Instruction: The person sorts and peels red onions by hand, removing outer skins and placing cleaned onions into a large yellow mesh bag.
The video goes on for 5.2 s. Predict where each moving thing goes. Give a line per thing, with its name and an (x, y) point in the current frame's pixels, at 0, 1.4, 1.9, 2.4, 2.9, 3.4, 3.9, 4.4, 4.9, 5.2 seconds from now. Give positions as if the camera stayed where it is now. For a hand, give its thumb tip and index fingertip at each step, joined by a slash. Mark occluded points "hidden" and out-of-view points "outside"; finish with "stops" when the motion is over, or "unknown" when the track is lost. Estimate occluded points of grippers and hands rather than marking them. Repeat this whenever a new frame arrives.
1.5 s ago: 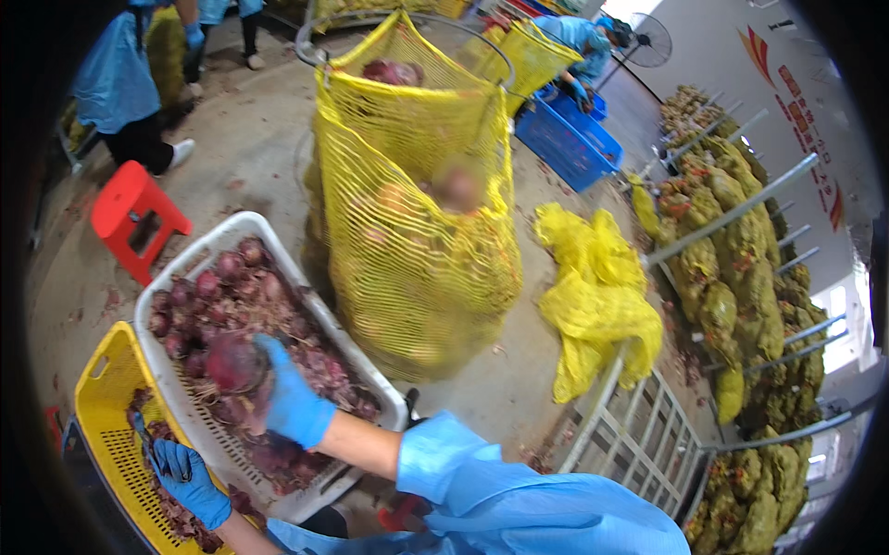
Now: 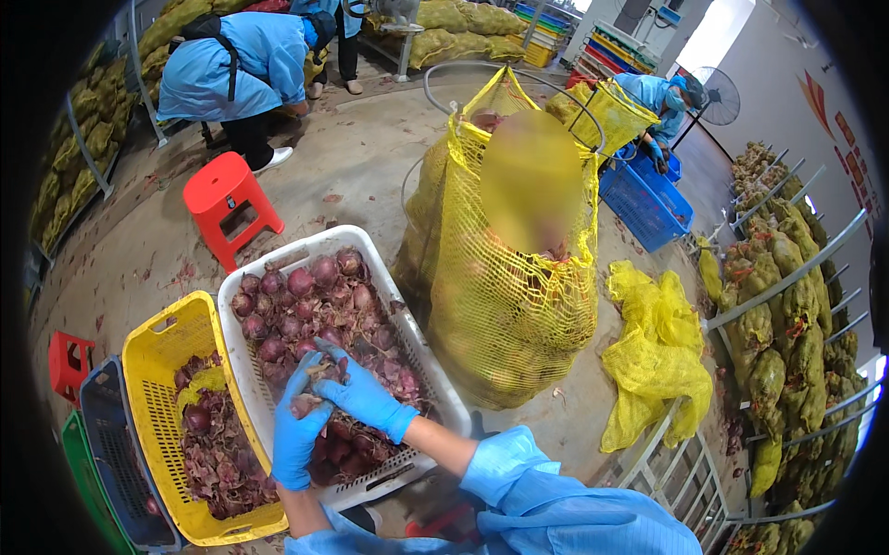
red onion with dry stalk: (320, 383) (320, 387) (326, 362) (303, 381) (315, 389) (317, 385) (308, 381) (299, 387) (311, 376) (313, 382)
left hand: (327, 407)/(316, 365) (297, 383)/(292, 373) (310, 387)/(302, 360) (283, 386)/(286, 363) (292, 382)/(295, 361) (303, 376)/(297, 351) (310, 380)/(294, 354) (275, 383)/(277, 353) (340, 390)/(286, 341) (339, 402)/(294, 350)
right hand: (319, 384)/(316, 343) (319, 375)/(316, 357) (318, 378)/(321, 336) (306, 388)/(303, 343) (323, 378)/(320, 368) (326, 370)/(325, 364) (317, 373)/(309, 353) stops

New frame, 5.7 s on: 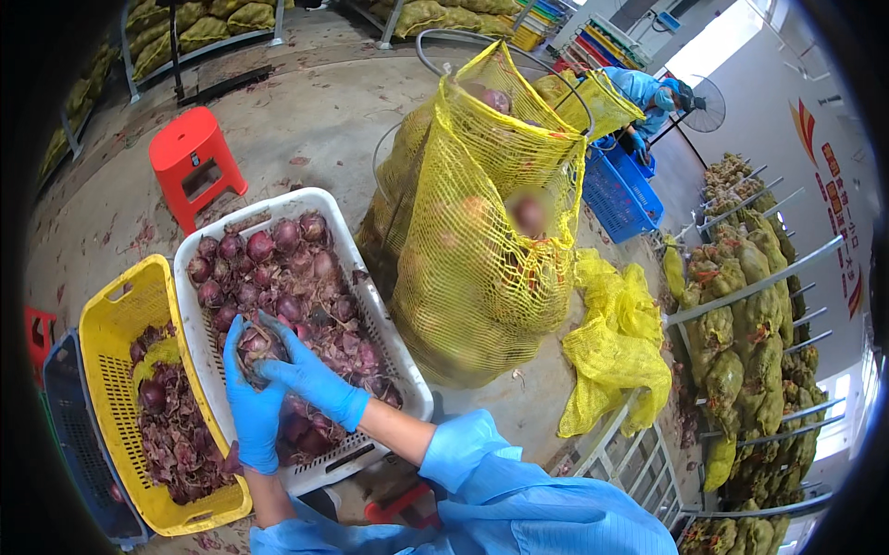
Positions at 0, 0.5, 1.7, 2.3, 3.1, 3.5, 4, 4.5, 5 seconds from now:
red onion with dry stalk: (260, 351) (263, 352) (276, 339) (273, 355) (267, 362) (267, 355) (231, 359) (275, 349) (289, 349)
left hand: (280, 368)/(241, 320) (278, 371)/(242, 326) (288, 357)/(226, 320) (277, 359)/(255, 331) (259, 365)/(251, 332) (237, 361)/(251, 330) (190, 366)/(205, 343) (235, 359)/(241, 337) (253, 362)/(248, 336)
right hand: (264, 366)/(261, 313) (258, 374)/(260, 319) (283, 345)/(279, 309) (278, 350)/(280, 346) (277, 350)/(273, 354) (326, 306)/(315, 297) (351, 273)/(338, 265) (269, 381)/(266, 321) (267, 366)/(257, 328)

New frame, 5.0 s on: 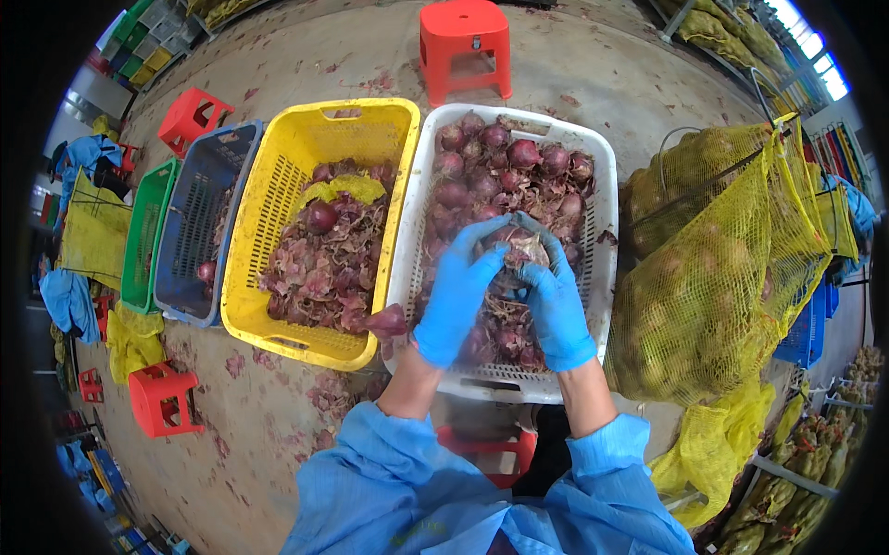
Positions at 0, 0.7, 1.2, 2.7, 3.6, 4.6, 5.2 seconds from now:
red onion with dry stalk: (515, 258) (322, 225) (306, 315) stops
dark red onion: hidden (498, 341) (500, 333) (504, 267) (788, 226) hidden hidden
left hand: (499, 251)/(503, 224) (325, 230)/(316, 210) (346, 235)/(350, 217) (516, 301)/(507, 222) (490, 274)/(486, 234) (424, 226)/(427, 207) (420, 223)/(426, 204)
right hand: (522, 265)/(523, 223) (472, 280)/(463, 272) (505, 347)/(504, 313) (519, 278)/(521, 241) (816, 231)/(801, 206) (532, 317)/(535, 285) (456, 357)/(451, 354)

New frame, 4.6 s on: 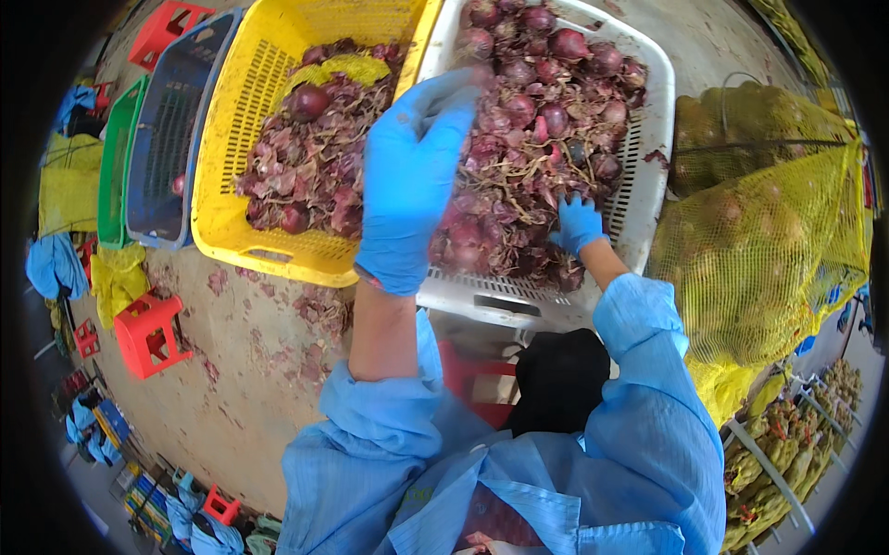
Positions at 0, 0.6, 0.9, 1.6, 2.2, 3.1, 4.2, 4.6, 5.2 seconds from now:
bright red oval onion: hidden hidden hidden (564, 204) (563, 189) (503, 137) (464, 112) (486, 121) (510, 149)
left hand: (462, 99)/(465, 75) (457, 93)/(465, 70) (445, 97)/(454, 73) (440, 100)/(447, 79) (466, 112)/(465, 92) (511, 118)/(515, 114) (473, 102)/(463, 81) (458, 95)/(474, 82) (478, 113)/(503, 98)
right hand: (555, 229)/(563, 193) (468, 266)/(462, 262) (484, 258)/(473, 251) (605, 188)/(606, 182) (551, 198)/(564, 175) (551, 166)/(556, 139) (521, 146)/(532, 145) (546, 154)/(551, 150) (497, 205)/(523, 96)

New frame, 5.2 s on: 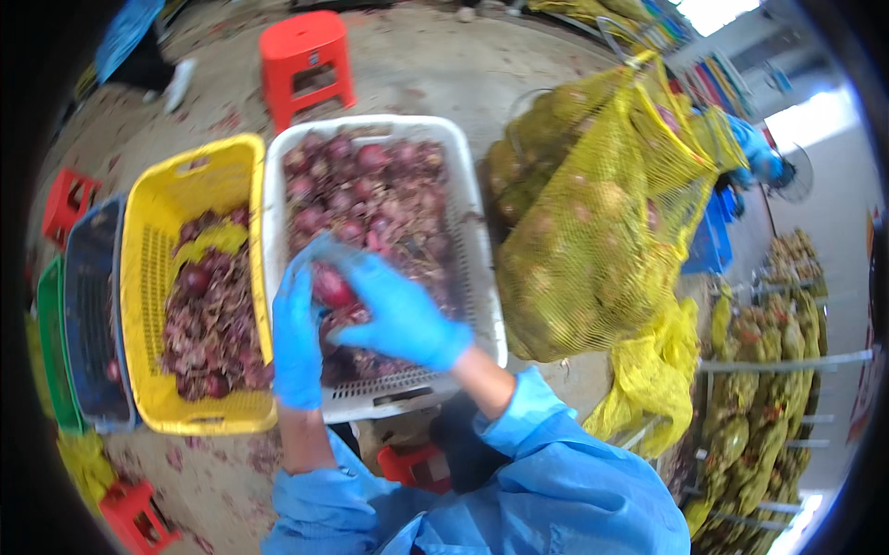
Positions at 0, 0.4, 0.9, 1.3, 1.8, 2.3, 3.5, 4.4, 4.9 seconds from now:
bright red oval onion: (332, 283) (663, 179) hidden hidden hidden hidden hidden hidden hidden
large round red onion: hidden hidden hidden hidden (443, 324) (362, 283) (406, 263) (382, 264) (687, 126)
left hand: (303, 267)/(321, 245) (327, 263)/(338, 246) (292, 258)/(310, 244) (273, 261)/(293, 243) (289, 264)/(304, 248) (349, 269)/(352, 251) (365, 274)/(371, 255) (375, 276)/(371, 243) (351, 272)/(360, 255)
right hand: (342, 325)/(325, 243) (644, 186)/(679, 164) (647, 210)/(646, 208) (572, 232)/(573, 206) (447, 337)/(429, 315) (397, 277)/(385, 256) (443, 238)/(411, 224) (402, 274)/(391, 230) (694, 123)/(699, 118)

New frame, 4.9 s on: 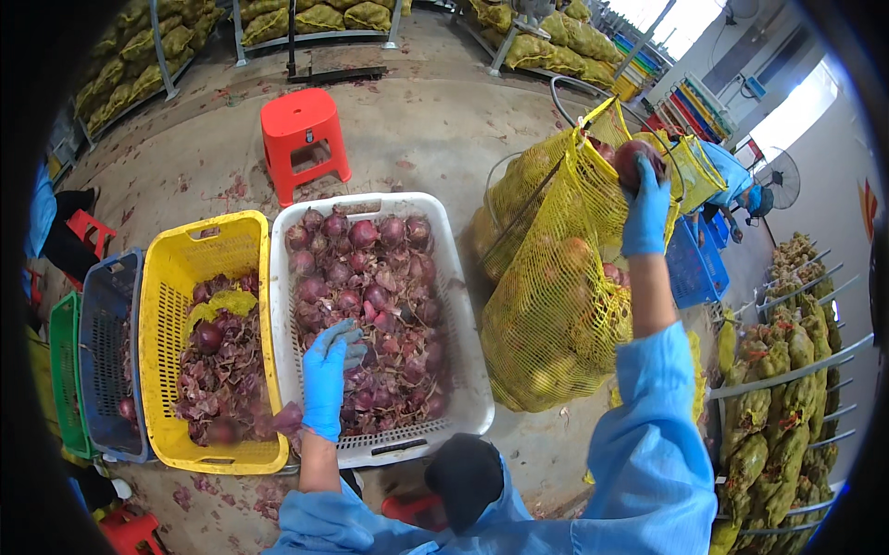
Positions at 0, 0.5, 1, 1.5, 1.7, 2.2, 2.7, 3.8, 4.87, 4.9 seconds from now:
large glossy red onion: hidden hidden (438, 394) (373, 376) (356, 355) (335, 338) (324, 339) (328, 342) (375, 335) (388, 334)
left hand: (342, 337)/(349, 323) (312, 328)/(318, 312) (278, 339)/(289, 324) (357, 355)/(342, 325) (342, 336)/(348, 323) (310, 325)/(324, 316) (317, 326)/(311, 313) (316, 321)/(315, 307) (337, 331)/(354, 319) (348, 333)/(364, 322)
right hand: (640, 159)/(648, 152) (544, 179)/(542, 161) (441, 416)/(438, 396) (389, 352)/(374, 357) (385, 348)/(373, 340) (358, 349)/(356, 326) (360, 333)/(359, 304) (366, 331)/(363, 320) (368, 365)/(378, 300) (380, 364)/(391, 302)

